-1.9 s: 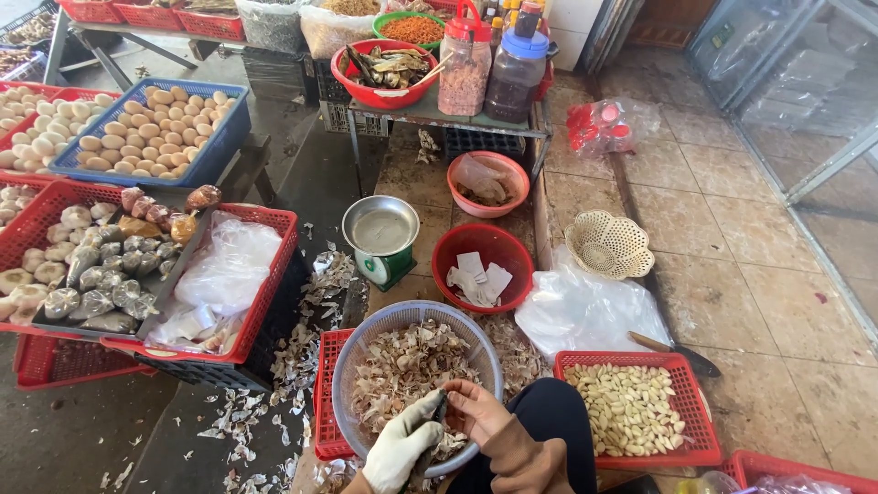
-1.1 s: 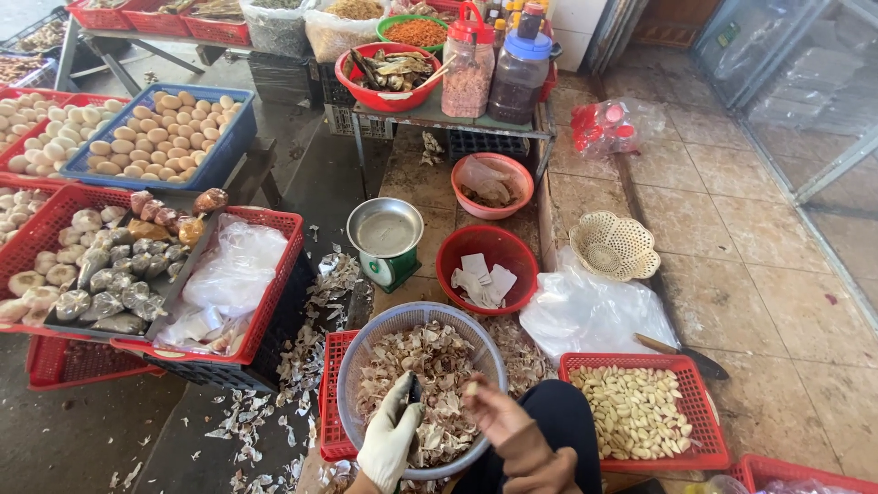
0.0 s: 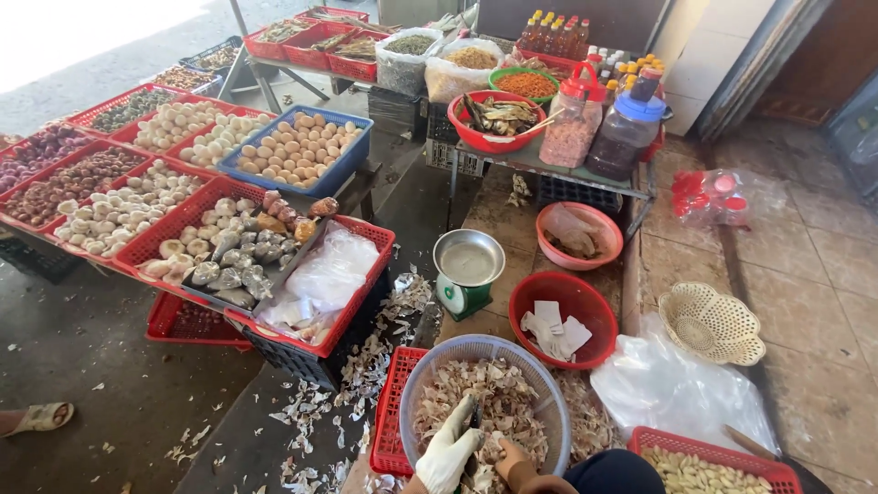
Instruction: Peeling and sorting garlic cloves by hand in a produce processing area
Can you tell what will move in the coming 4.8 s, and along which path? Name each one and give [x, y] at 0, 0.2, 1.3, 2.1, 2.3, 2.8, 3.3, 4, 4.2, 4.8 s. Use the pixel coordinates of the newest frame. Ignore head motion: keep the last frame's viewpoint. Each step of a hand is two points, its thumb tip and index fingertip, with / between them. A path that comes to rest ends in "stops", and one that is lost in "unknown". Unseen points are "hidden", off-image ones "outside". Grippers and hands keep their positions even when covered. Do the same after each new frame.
small green-handled knife: [473, 428] [465, 431] [418, 421] [427, 441] [449, 468] [455, 463] [436, 444] [442, 450] [445, 461] [452, 457]
garlic clove: hidden hidden hidden hidden hidden [476, 389] [450, 383] [463, 391] [473, 404] [463, 397]
handful of garlic skins: hidden hidden hidden [497, 405] [495, 414] [493, 420] outside hidden hidden hidden
left hand: [475, 436]/[468, 402] [472, 432]/[466, 394] [420, 394]/[414, 366] [435, 409]/[433, 381] [469, 424]/[462, 395] [470, 418]/[461, 386] [434, 398]/[453, 394] [448, 407]/[466, 405] [458, 417]/[474, 410] [457, 411]/[474, 403]
right hand: [503, 463]/[498, 440] [487, 428]/[492, 412] [424, 405]/[431, 395] [501, 424]/[501, 398] [502, 429]/[500, 402] [492, 431]/[498, 402] outside [492, 462]/[477, 429] [482, 415]/[477, 400] [492, 406]/[491, 402]

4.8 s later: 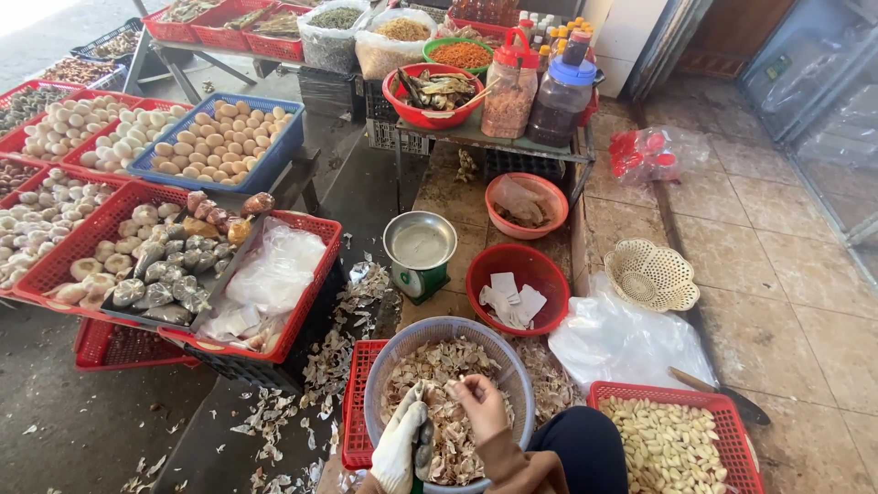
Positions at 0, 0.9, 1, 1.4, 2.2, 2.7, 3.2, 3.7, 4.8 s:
small green-handled knife: [418, 450] [423, 459] [427, 453] [433, 452] [418, 446] [450, 430] [418, 439] [431, 448] [429, 456]
garlic clove: [424, 387] [436, 400] [461, 393] [455, 405] [447, 409] [461, 395] [451, 408] stops
left hand: [419, 402]/[436, 391] [434, 418]/[433, 394] [437, 421]/[427, 392] [440, 423]/[447, 398] [427, 407]/[429, 385] [449, 445]/[454, 399] [425, 411]/[420, 381] [438, 417]/[444, 398] [436, 419]/[447, 408]
right hand: [457, 388]/[456, 385] [457, 406]/[455, 396] [467, 398]/[464, 388] [463, 412]/[454, 403] [457, 416]/[447, 393] [466, 402]/[462, 389] [459, 411]/[451, 396] [463, 410]/[455, 398] [465, 407]/[460, 399]

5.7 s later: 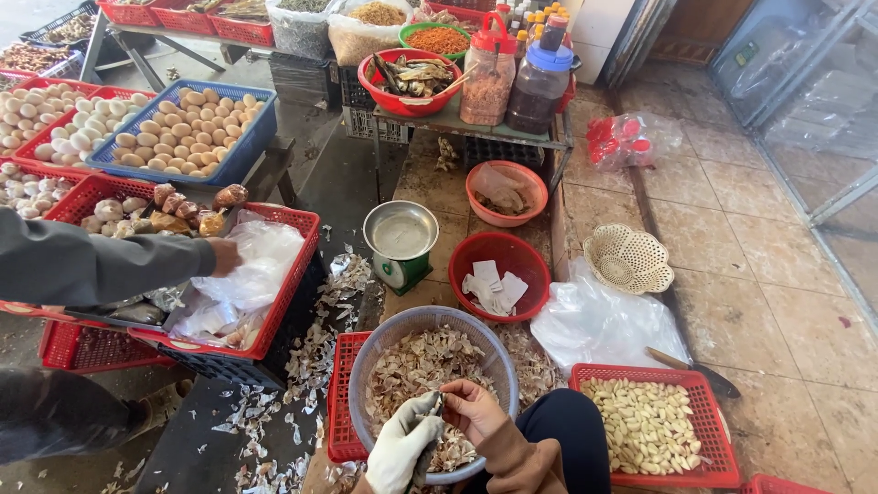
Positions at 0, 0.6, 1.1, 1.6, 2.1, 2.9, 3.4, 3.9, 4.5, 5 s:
small green-handled knife: [427, 446] [408, 440] [413, 444] [386, 432] [379, 434] [415, 462] [413, 455] [392, 442] [403, 448] [408, 444]
garlic clove: [442, 398] [438, 395] [572, 382] hidden hidden hidden hidden hidden hidden hidden
garlic clove: hidden hidden hidden hidden hidden hidden hidden [401, 385] [425, 393] [437, 383]
handful of garlic skins: hidden hidden hidden hidden hidden [460, 396] [457, 402] [425, 486] hidden hidden
left hand: [434, 425]/[441, 404] [410, 404]/[409, 384] [427, 419]/[416, 378] [391, 399]/[373, 361] [381, 399]/[375, 362] [425, 426]/[420, 389] [413, 412]/[418, 419] [388, 398]/[397, 388] [417, 412]/[417, 390] [420, 412]/[414, 379]
right hand: [450, 397]/[444, 389] [447, 399]/[439, 389] [557, 382]/[554, 369] [433, 389]/[438, 365] [425, 470]/[402, 454] [460, 399]/[454, 385] [457, 410]/[450, 398] outside/[480, 482] [435, 396]/[433, 387] [454, 383]/[452, 376]

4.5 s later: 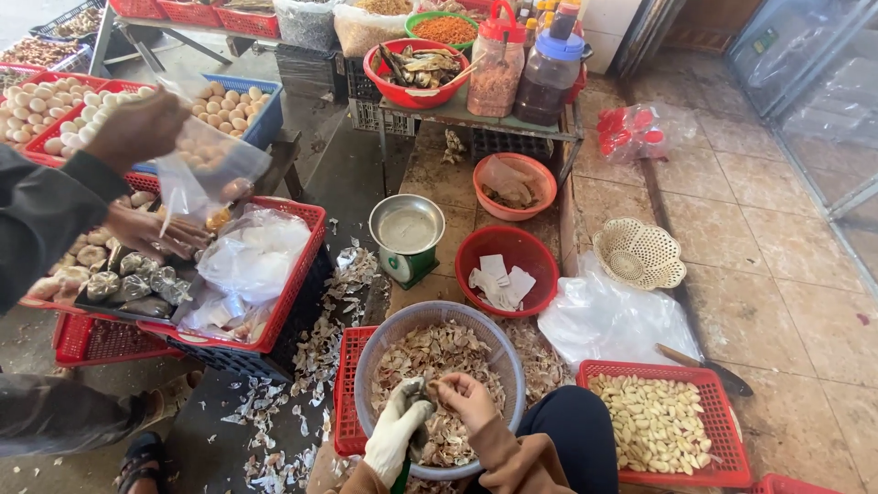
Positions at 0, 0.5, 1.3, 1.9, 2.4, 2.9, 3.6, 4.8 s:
small green-handled knife: [410, 442] [416, 437] [432, 441] [430, 429] [443, 423] [423, 425] [438, 423] [429, 438]
garlic clove: [432, 387] [444, 376] [450, 403] [447, 393] [456, 388] [449, 393] [450, 389] [446, 395]
left hand: [424, 407]/[424, 384] [427, 406]/[421, 373] [443, 427]/[447, 396] [439, 416]/[439, 389] [445, 436]/[448, 394] [435, 420]/[423, 373] [441, 433]/[445, 390] [437, 422]/[442, 395]
right hand: [442, 390]/[440, 380] [462, 377]/[460, 370] [454, 401]/[446, 396] [455, 403]/[449, 391] [461, 392]/[455, 383] [457, 392]/[449, 379] [458, 392]/[449, 381] [458, 399]/[441, 384]

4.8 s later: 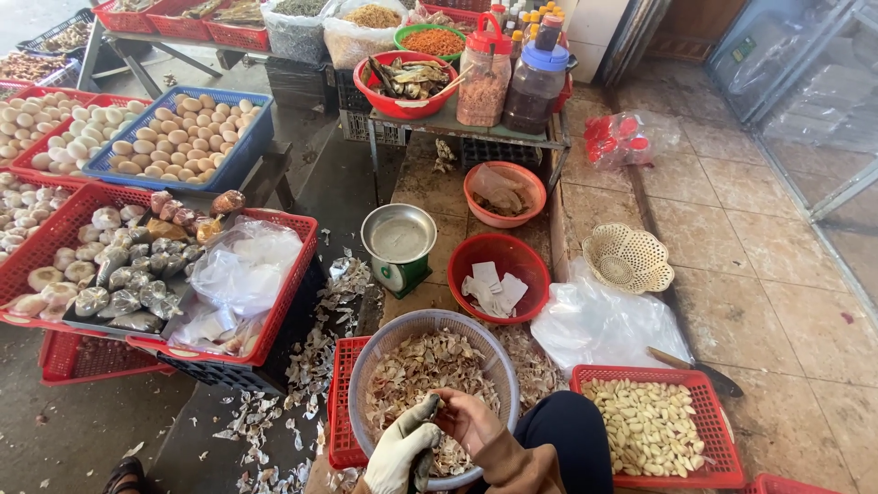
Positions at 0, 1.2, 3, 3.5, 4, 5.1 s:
small green-handled knife: [423, 446] [420, 447] [373, 413] [376, 430] [372, 427] [411, 406]
left hand: [430, 429]/[435, 402] [417, 416]/[425, 400] [370, 412]/[368, 386] [366, 410]/[356, 387] [364, 409]/[356, 386] [425, 418]/[406, 395]
right hand: [451, 405]/[434, 391] [450, 397]/[446, 386] [378, 417]/[387, 391] [449, 443]/[443, 432] [426, 422]/[445, 414] [447, 414]/[431, 394]

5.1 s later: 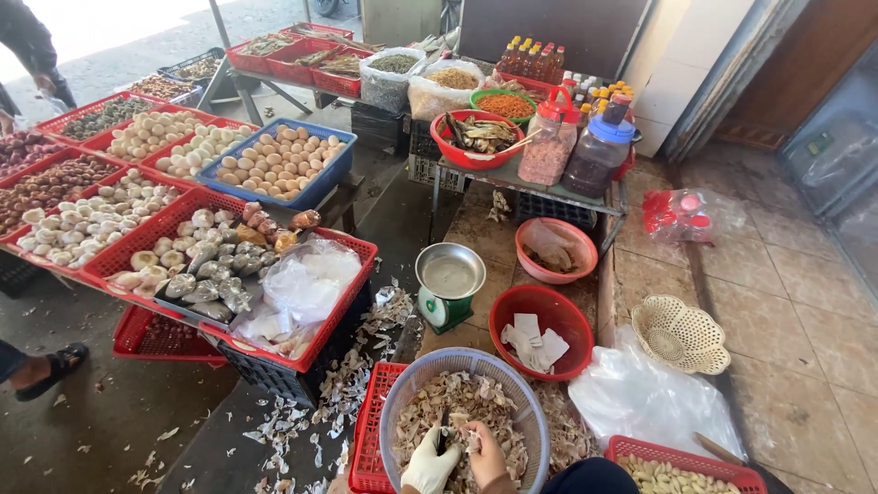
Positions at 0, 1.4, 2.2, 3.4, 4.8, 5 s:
small green-handled knife: [443, 435] [417, 452] [463, 454] [459, 451] [451, 481] [447, 475]
garlic clove: hidden [444, 426] [487, 422] [477, 426] [468, 426] [469, 420]
left hand: [456, 449]/[439, 424] [436, 432]/[442, 421] [466, 469]/[469, 423] [464, 465]/[468, 424] [460, 449]/[470, 426] [456, 449]/[469, 420]
right hand: [476, 452]/[463, 427] outside/[433, 483] [487, 429]/[479, 430] [478, 440]/[479, 426] [474, 434]/[468, 421] [487, 423]/[476, 414]

